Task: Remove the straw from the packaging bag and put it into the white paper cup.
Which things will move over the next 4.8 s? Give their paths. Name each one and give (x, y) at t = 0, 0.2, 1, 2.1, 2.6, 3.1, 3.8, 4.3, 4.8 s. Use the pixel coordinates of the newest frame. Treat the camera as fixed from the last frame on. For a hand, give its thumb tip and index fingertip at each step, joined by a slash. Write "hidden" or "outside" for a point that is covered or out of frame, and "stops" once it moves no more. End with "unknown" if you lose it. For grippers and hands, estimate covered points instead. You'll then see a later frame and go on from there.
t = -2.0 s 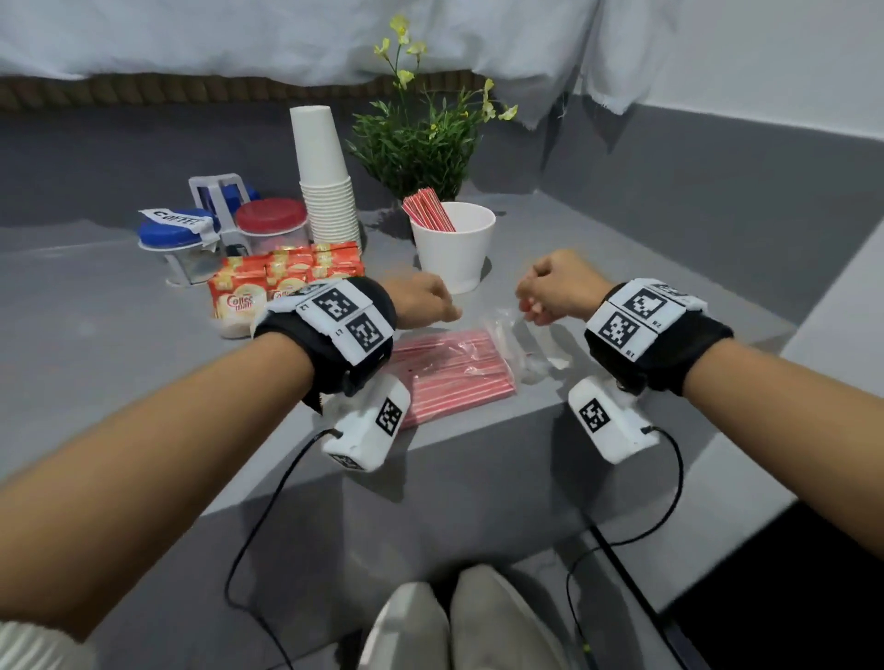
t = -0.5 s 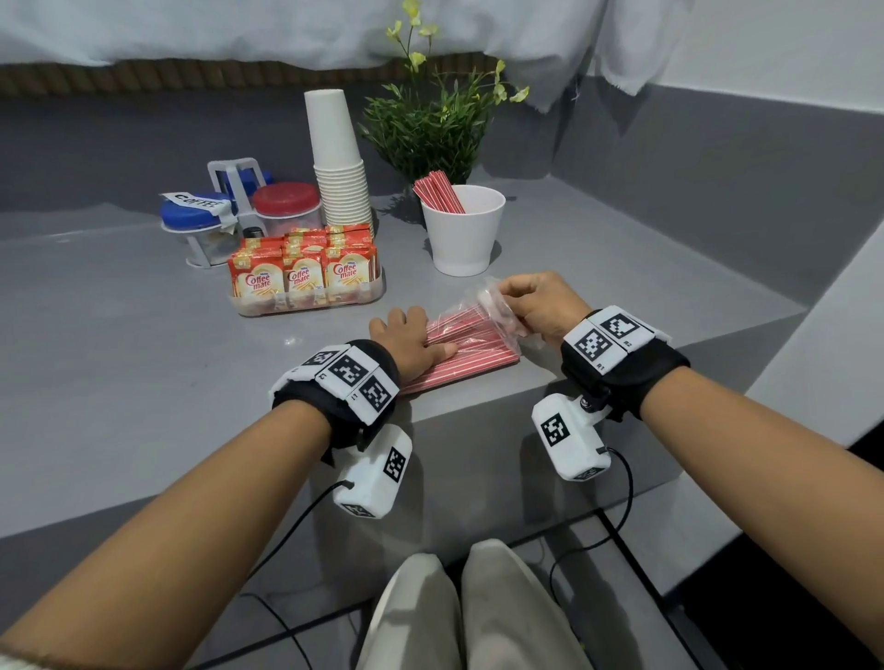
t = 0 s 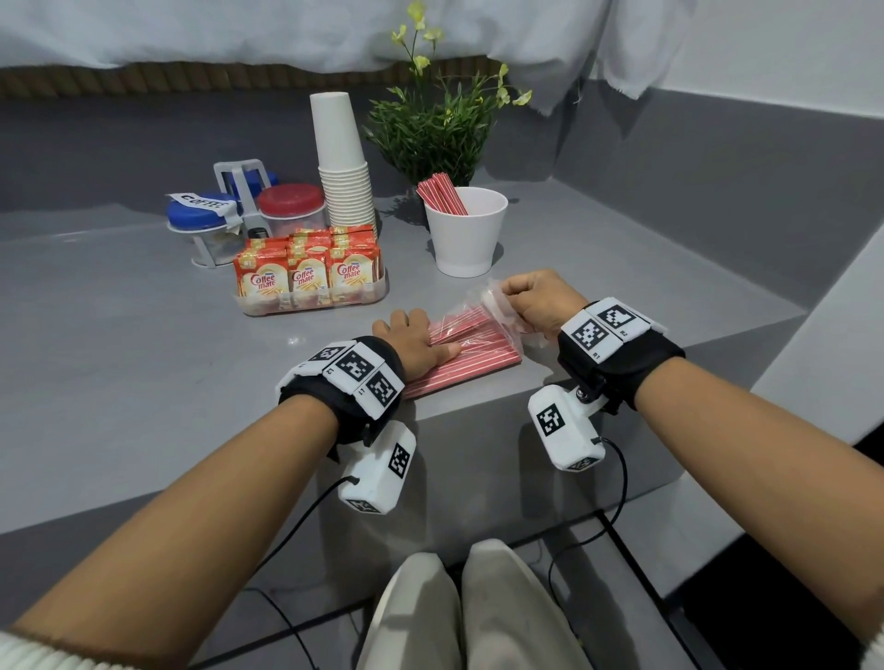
clear plastic bag of red straws: (463, 348) (461, 344) (467, 344) (467, 354) (489, 345) (497, 347) (488, 352) (458, 363) (458, 363)
bunch of red striped straws: hidden (473, 315) (497, 262) (527, 262) (562, 258) (565, 275) (542, 270) (528, 142) (470, 157)
left hand: (458, 344)/(424, 330) (452, 346)/(421, 332) (469, 318)/(453, 309) (469, 367)/(459, 326) (514, 338)/(498, 285) (523, 355)/(500, 291) (498, 352)/(474, 317) (468, 186)/(448, 190) (448, 199)/(429, 186)
right hand: (506, 305)/(489, 309) (517, 290)/(512, 287) (476, 255)/(480, 256) (495, 253)/(501, 276) (557, 293)/(544, 280) (555, 288)/(552, 294) (507, 258)/(517, 283) (499, 103)/(505, 153) (444, 137)/(450, 173)

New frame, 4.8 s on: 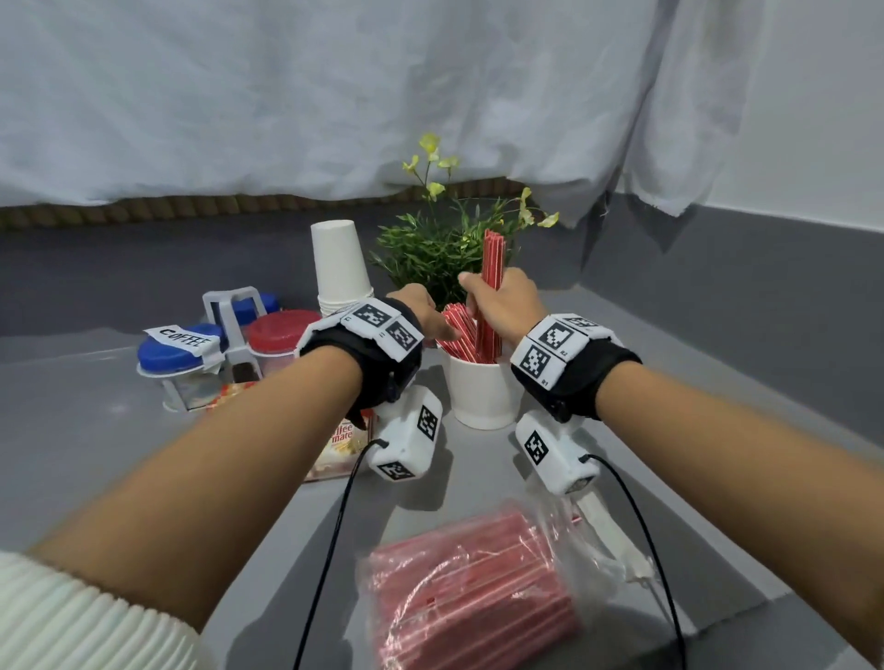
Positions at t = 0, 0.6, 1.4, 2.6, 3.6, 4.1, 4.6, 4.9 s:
clear plastic bag of red straws: (477, 583) (477, 583) (477, 583) (477, 583) (493, 563) stops
bunch of red striped straws: (490, 293) (472, 329) hidden hidden hidden hidden hidden hidden
bunch of red striped straws: hidden hidden hidden hidden (514, 529) (515, 517) (543, 491) (553, 464)
left hand: (464, 340)/(441, 327) (413, 311)/(435, 316) (465, 330)/(446, 287) (485, 461)/(471, 451) (501, 600)/(455, 543) (529, 540)/(490, 515) (509, 535)/(483, 516) (504, 534)/(483, 518)
right hand: (459, 272)/(467, 310) (444, 338)/(467, 338) (486, 322)/(470, 297) (575, 433)/(574, 451) (545, 522)/(523, 512) (544, 498)/(542, 509) (532, 471)/(531, 487) (543, 435)/(555, 457)

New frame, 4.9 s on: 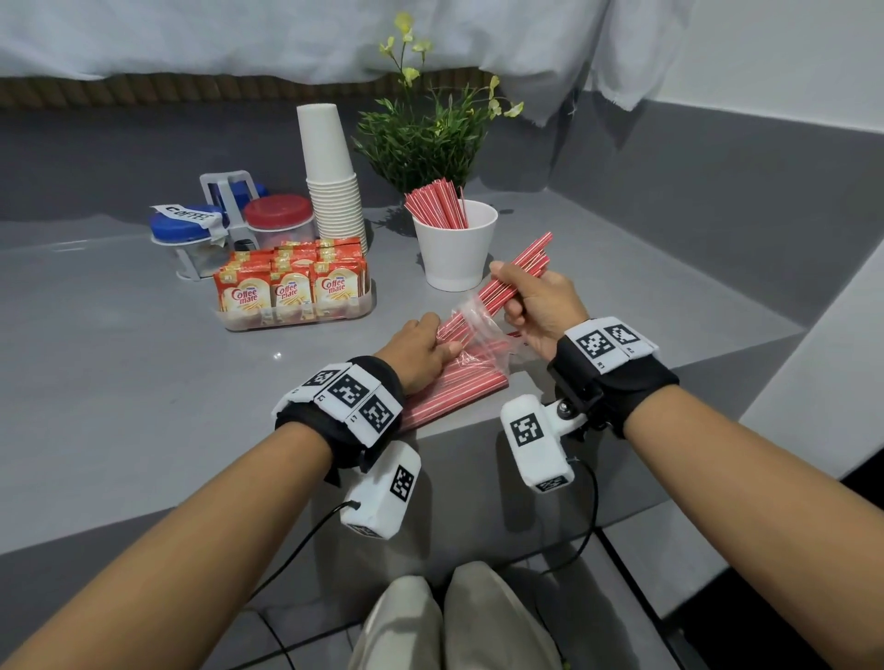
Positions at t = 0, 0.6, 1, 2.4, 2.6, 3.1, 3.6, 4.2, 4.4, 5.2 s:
bunch of red striped straws: (497, 289) (537, 244) (523, 292) (453, 190) (449, 193) (449, 202) (455, 205) hidden hidden hidden
left hand: (461, 340)/(447, 338) (443, 346)/(440, 301) (462, 392)/(468, 342) (423, 217)/(401, 213) (416, 200)/(411, 201) (416, 183)/(417, 185) (434, 186)/(419, 183) (422, 194)/(417, 181) (427, 203)/(411, 188) (452, 227)/(446, 224)
right hand: (491, 268)/(499, 283) (515, 207)/(517, 232) (489, 279)/(499, 295) (434, 180)/(451, 203) (427, 196)/(450, 206) (420, 227)/(439, 214) (467, 189)/(457, 184) (450, 203)/(440, 174) (453, 202)/(436, 164) (506, 228)/(492, 233)

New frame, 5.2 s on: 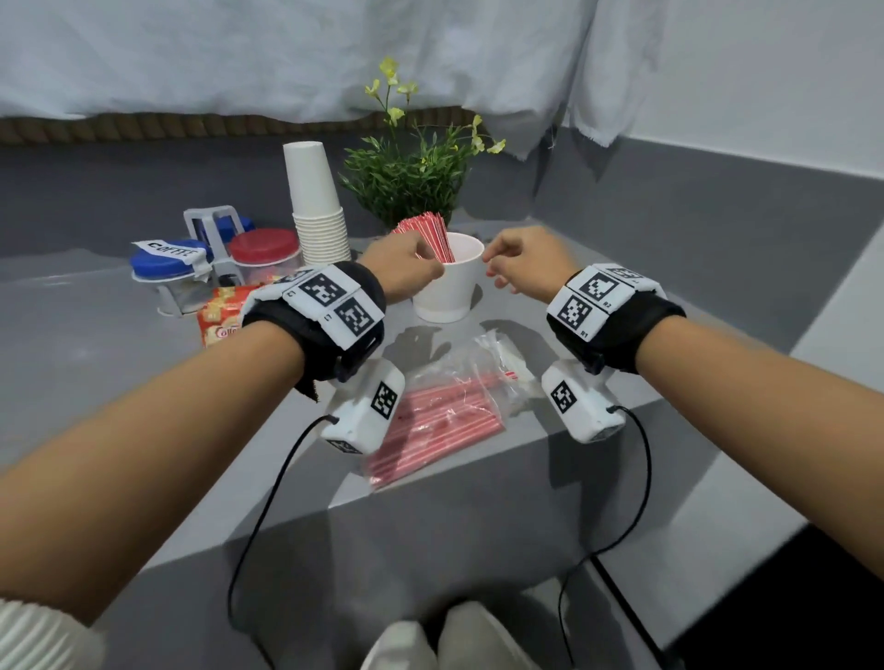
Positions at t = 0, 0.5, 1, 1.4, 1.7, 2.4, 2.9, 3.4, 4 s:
clear plastic bag of red straws: (442, 417) (450, 409) (450, 412) (449, 412) (449, 408) (451, 410) (449, 419) (458, 409) (460, 406)
bunch of red striped straws: hidden hidden hidden (459, 388) (461, 383) (484, 346) (472, 325) (517, 287) (511, 320)
left hand: (440, 264)/(434, 260) (453, 406)/(417, 371) (453, 422)/(418, 394) (451, 416)/(417, 397) (446, 406)/(417, 392) (441, 394)/(414, 398) (447, 405)/(416, 389) (466, 424)/(452, 392) (468, 421)/(456, 387)
right hand: (493, 263)/(479, 269) (512, 365)/(502, 381) (460, 395)/(459, 392) (473, 389)/(459, 385) (486, 378)/(484, 374) (481, 314)/(483, 334) (437, 306)/(448, 335) (483, 243)/(492, 279) (475, 308)/(487, 339)

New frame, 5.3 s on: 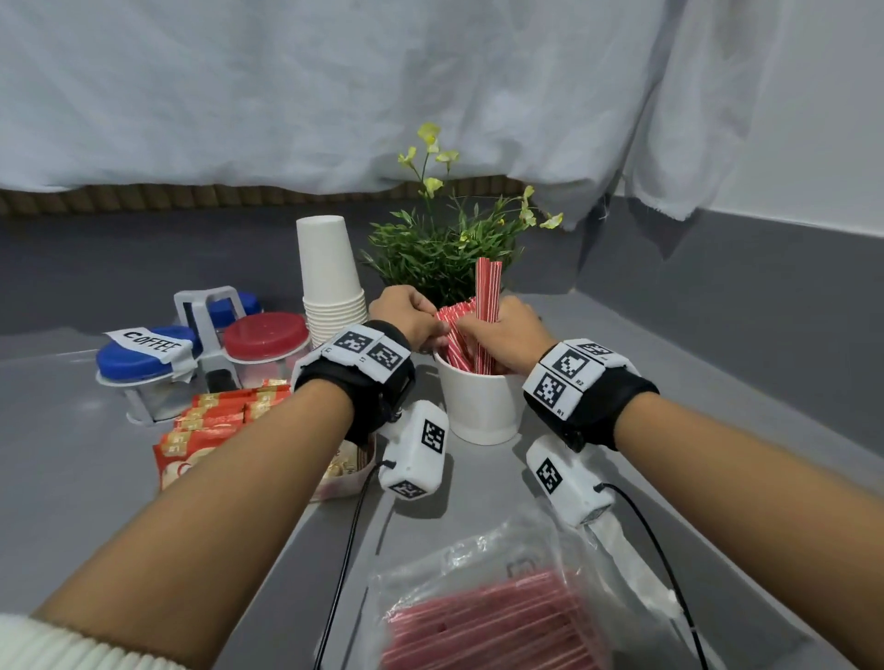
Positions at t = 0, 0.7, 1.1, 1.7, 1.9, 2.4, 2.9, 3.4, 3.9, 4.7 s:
clear plastic bag of red straws: (490, 608) (490, 608) (490, 608) (490, 608) (490, 608) (490, 608) (490, 608) (524, 602) (521, 619) (516, 640)
bunch of red striped straws: (486, 312) (480, 332) hidden hidden hidden hidden hidden hidden hidden hidden
left hand: (441, 330)/(433, 315) (441, 314)/(438, 302) (443, 309)/(430, 295) (456, 332)/(442, 290) (459, 326)/(435, 278) (463, 327)/(445, 298) (518, 519)/(496, 496) (542, 647)/(480, 544) (527, 622)/(485, 598) (516, 627)/(465, 601)
right hand: (456, 317)/(469, 343) (472, 339)/(471, 337) (486, 316)/(490, 284) (476, 335)/(466, 291) (479, 329)/(467, 288) (519, 306)/(500, 298) (590, 463)/(594, 484) (575, 548)/(546, 541) (541, 577)/(555, 623) (549, 586)/(571, 622)

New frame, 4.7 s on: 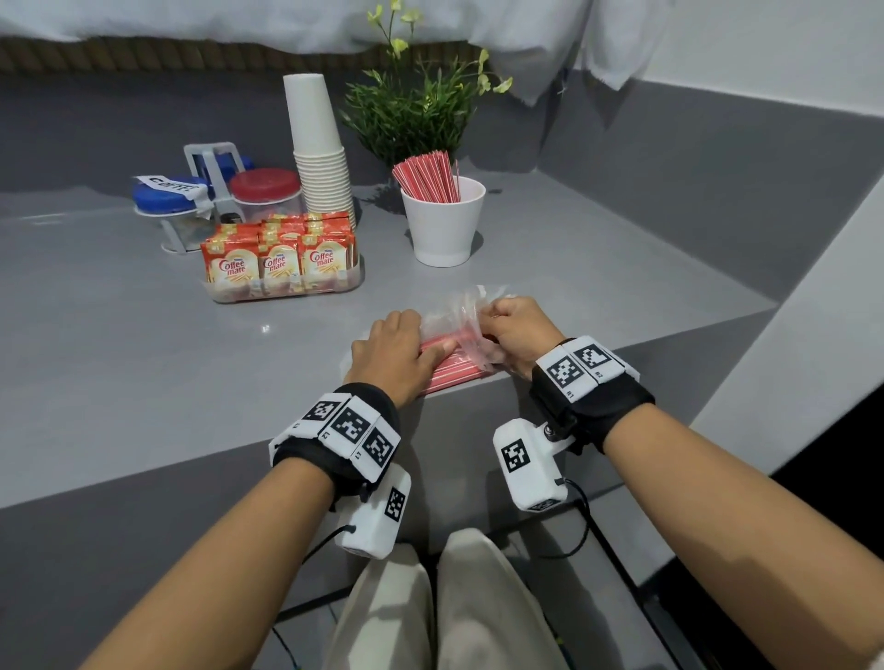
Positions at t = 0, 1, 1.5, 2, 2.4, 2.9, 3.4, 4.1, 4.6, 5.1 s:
clear plastic bag of red straws: (449, 351) (458, 351) (460, 352) (450, 347) (431, 349) stops
bunch of red striped straws: (456, 340) (510, 244) (511, 274) (507, 219) (496, 108) (448, 145) (432, 173) hidden hidden hidden
left hand: (447, 336)/(419, 334) (467, 342)/(457, 321) (474, 350)/(457, 323) (467, 320)/(450, 308) (440, 177)/(430, 187) (409, 175)/(396, 171) (375, 165)/(396, 162) (411, 156)/(404, 140) (414, 177)/(390, 146) (403, 161)/(372, 136)
right hand: (471, 322)/(479, 330) (490, 229)/(485, 263) (475, 255)/(490, 291) (476, 186)/(480, 223) (469, 62)/(472, 128) (425, 123)/(428, 165) (399, 187)/(423, 191) (449, 163)/(451, 140) (439, 174)/(438, 143) (477, 151)/(465, 153)

